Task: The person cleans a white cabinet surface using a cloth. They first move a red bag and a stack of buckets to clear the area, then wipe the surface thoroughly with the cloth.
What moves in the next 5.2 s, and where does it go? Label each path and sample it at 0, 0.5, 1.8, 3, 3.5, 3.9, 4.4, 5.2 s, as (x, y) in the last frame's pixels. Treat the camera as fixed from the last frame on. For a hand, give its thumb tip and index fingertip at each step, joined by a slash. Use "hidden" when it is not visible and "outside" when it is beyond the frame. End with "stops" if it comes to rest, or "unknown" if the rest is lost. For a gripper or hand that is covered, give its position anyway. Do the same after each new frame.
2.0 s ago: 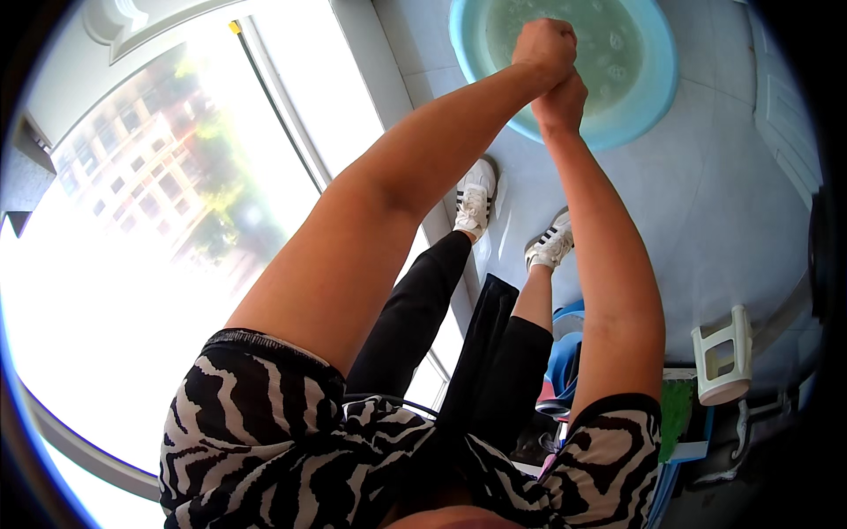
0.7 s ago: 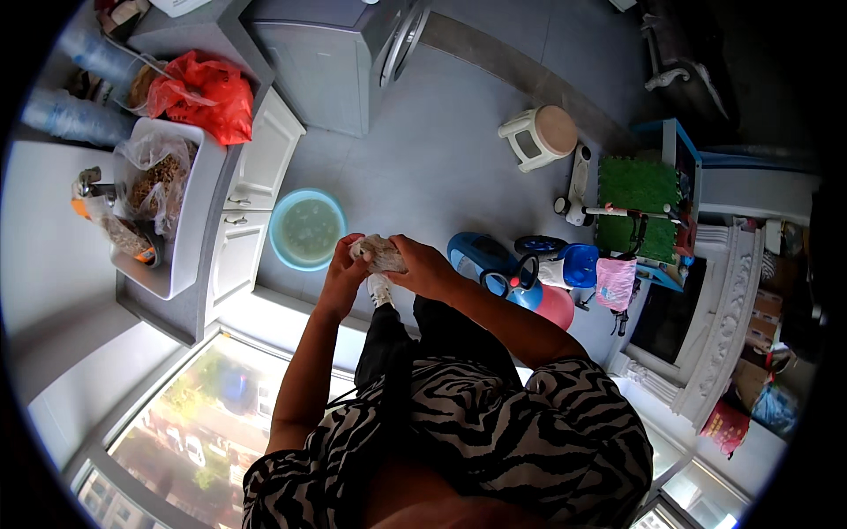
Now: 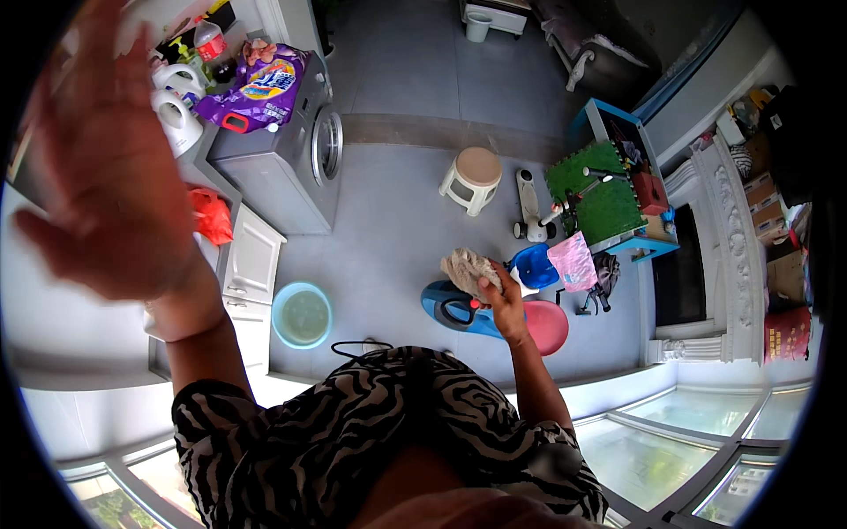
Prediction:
beige cleaning cloth: (468, 271) (550, 291) (591, 346) (664, 336) (697, 328) (713, 326) (723, 334) (740, 290)
left hand: (229, 170)/(231, 116) (474, 362)/(514, 275) unknown
right hand: (474, 275)/(471, 259) (565, 301)/(558, 284) (605, 364)/(597, 348) (675, 335)/(663, 330) (716, 335)/(708, 330) (714, 332)/(708, 327) (733, 345)/(725, 344) (745, 305)/(741, 307)

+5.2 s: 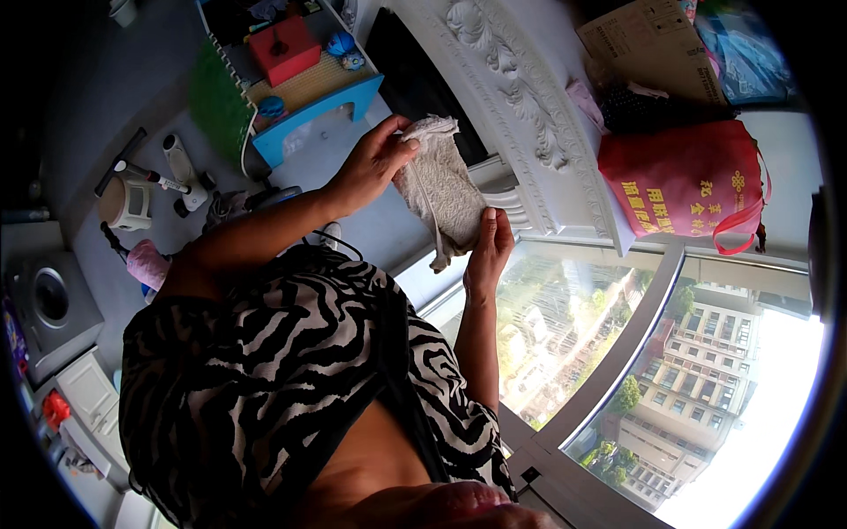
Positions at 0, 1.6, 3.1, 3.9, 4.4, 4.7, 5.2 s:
beige cleaning cloth: (438, 189) (416, 74) (419, 33) (406, 8) outside outside outside
left hand: (418, 146)/(419, 142) (423, 61)/(431, 68) (432, 31)/(426, 26) outside outside outside outside
right hand: (490, 211)/(475, 221) (403, 29)/(400, 30) (510, 42)/(531, 18) (536, 79)/(552, 47) (548, 95)/(562, 68) (549, 93)/(561, 70) (546, 97)/(551, 75)

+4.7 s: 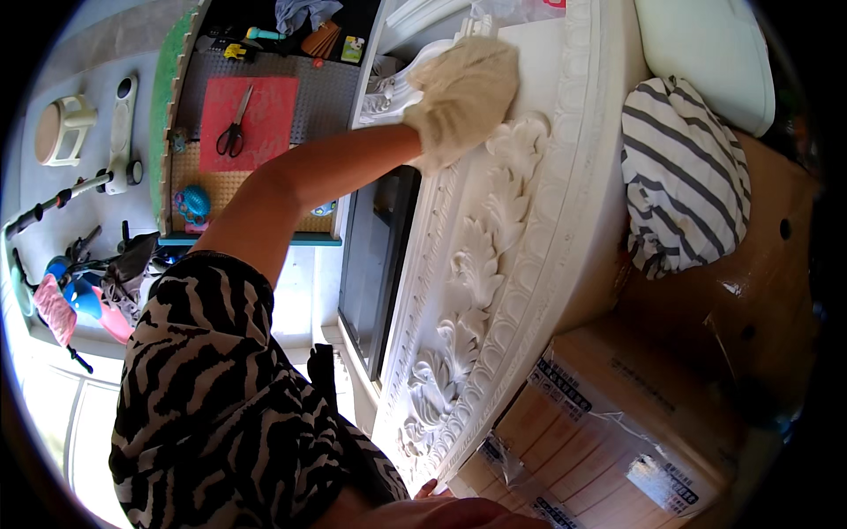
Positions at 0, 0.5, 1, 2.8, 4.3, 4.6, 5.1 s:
beige cleaning cloth: (463, 98) (472, 118) (447, 247) (380, 494) (514, 367) (498, 378) (439, 462)
left hand: (484, 56)/(474, 46) (490, 106)/(487, 91) (468, 254)/(479, 249) (386, 490)/(416, 485) (261, 371)/(279, 357) (298, 394)/(311, 383) (401, 482)/(428, 482)
right hand: (425, 481)/(457, 475) (421, 479)/(446, 471) (423, 470)/(453, 460) (379, 521)/(397, 503) (567, 370)/(571, 365) (547, 377)/(550, 370) (489, 465)/(486, 459)

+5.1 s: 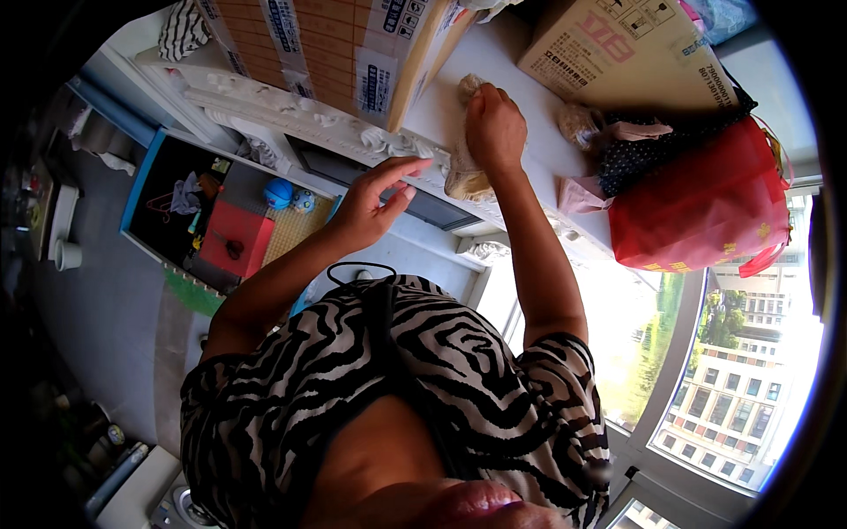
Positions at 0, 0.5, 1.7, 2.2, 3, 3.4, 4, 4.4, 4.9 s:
beige cleaning cloth: (466, 152) (492, 109) (469, 93) (469, 93) (519, 112) (526, 121) (555, 153) stops
small clear jar of dried bits: (578, 123) (578, 123) (598, 107) (546, 60) (561, 89) (561, 89) (519, 69) (605, 104) (622, 119)
left hand: (411, 190)/(428, 162) (449, 130)/(478, 84) (551, 118)/(571, 65) (509, 76)/(494, 18) (490, 115)/(511, 85) (550, 141)/(550, 115) (502, 88)/(486, 36) (544, 110)/(578, 44) (560, 132)/(597, 42)
right hand: (478, 96)/(479, 100) (524, 130)/(526, 115) (570, 196)/(573, 182) (573, 196)/(574, 179) (601, 211)/(600, 203) stops

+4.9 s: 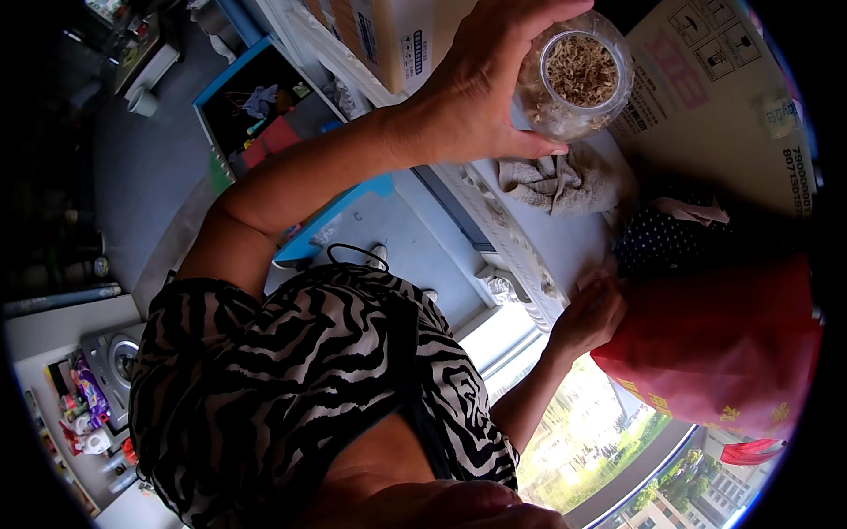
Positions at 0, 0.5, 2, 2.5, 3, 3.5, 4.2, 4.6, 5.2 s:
beige cleaning cloth: (561, 181) (561, 181) (586, 175) (552, 156) (548, 141) (536, 132) stops
red tote bag with yellow lettering: (708, 350) (708, 350) (708, 350) (708, 350) (708, 350) (708, 350) (739, 407) (723, 468) (596, 147)
small clear jar of dried bits: (574, 77) (562, 77) (513, 74) stops
left hand: (559, 144)/outside (531, 108)/outside (599, 170)/(623, 157) (536, 183)/(566, 164) (533, 147)/(562, 130) (646, 320)/(693, 250) (736, 384)/(763, 296) unknown
right hand: (603, 282)/(608, 275) (602, 284)/(606, 277) (599, 273)/(596, 269) (596, 283)/(609, 269) (582, 293)/(610, 274) (711, 436)/(721, 429) (722, 397)/(731, 356) (750, 469)/(768, 426) unknown

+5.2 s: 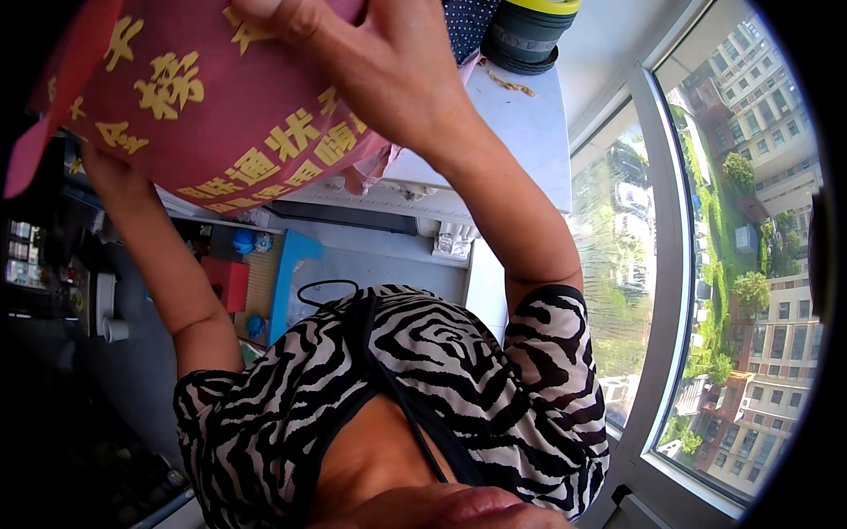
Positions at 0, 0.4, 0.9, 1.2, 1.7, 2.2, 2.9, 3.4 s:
red tote bag with yellow lettering: (218, 106) (149, 184) (181, 335) (201, 385) (222, 351) (239, 286) (249, 281) (248, 289)
left hand: (85, 120)/(102, 95) (59, 251)/(66, 223) (111, 399)/(108, 368) (168, 443)/(163, 418) (193, 388)/(196, 372) (209, 318)/(213, 310) (197, 320)/(199, 317) (192, 302)/(172, 301)
right hand: (213, 56)/outside (136, 239)/(200, 41) (188, 334)/(159, 236) (212, 379)/(185, 329) (230, 339)/(205, 311) (243, 277)/(231, 256) (259, 271)/(251, 258) (284, 261)/(278, 250)

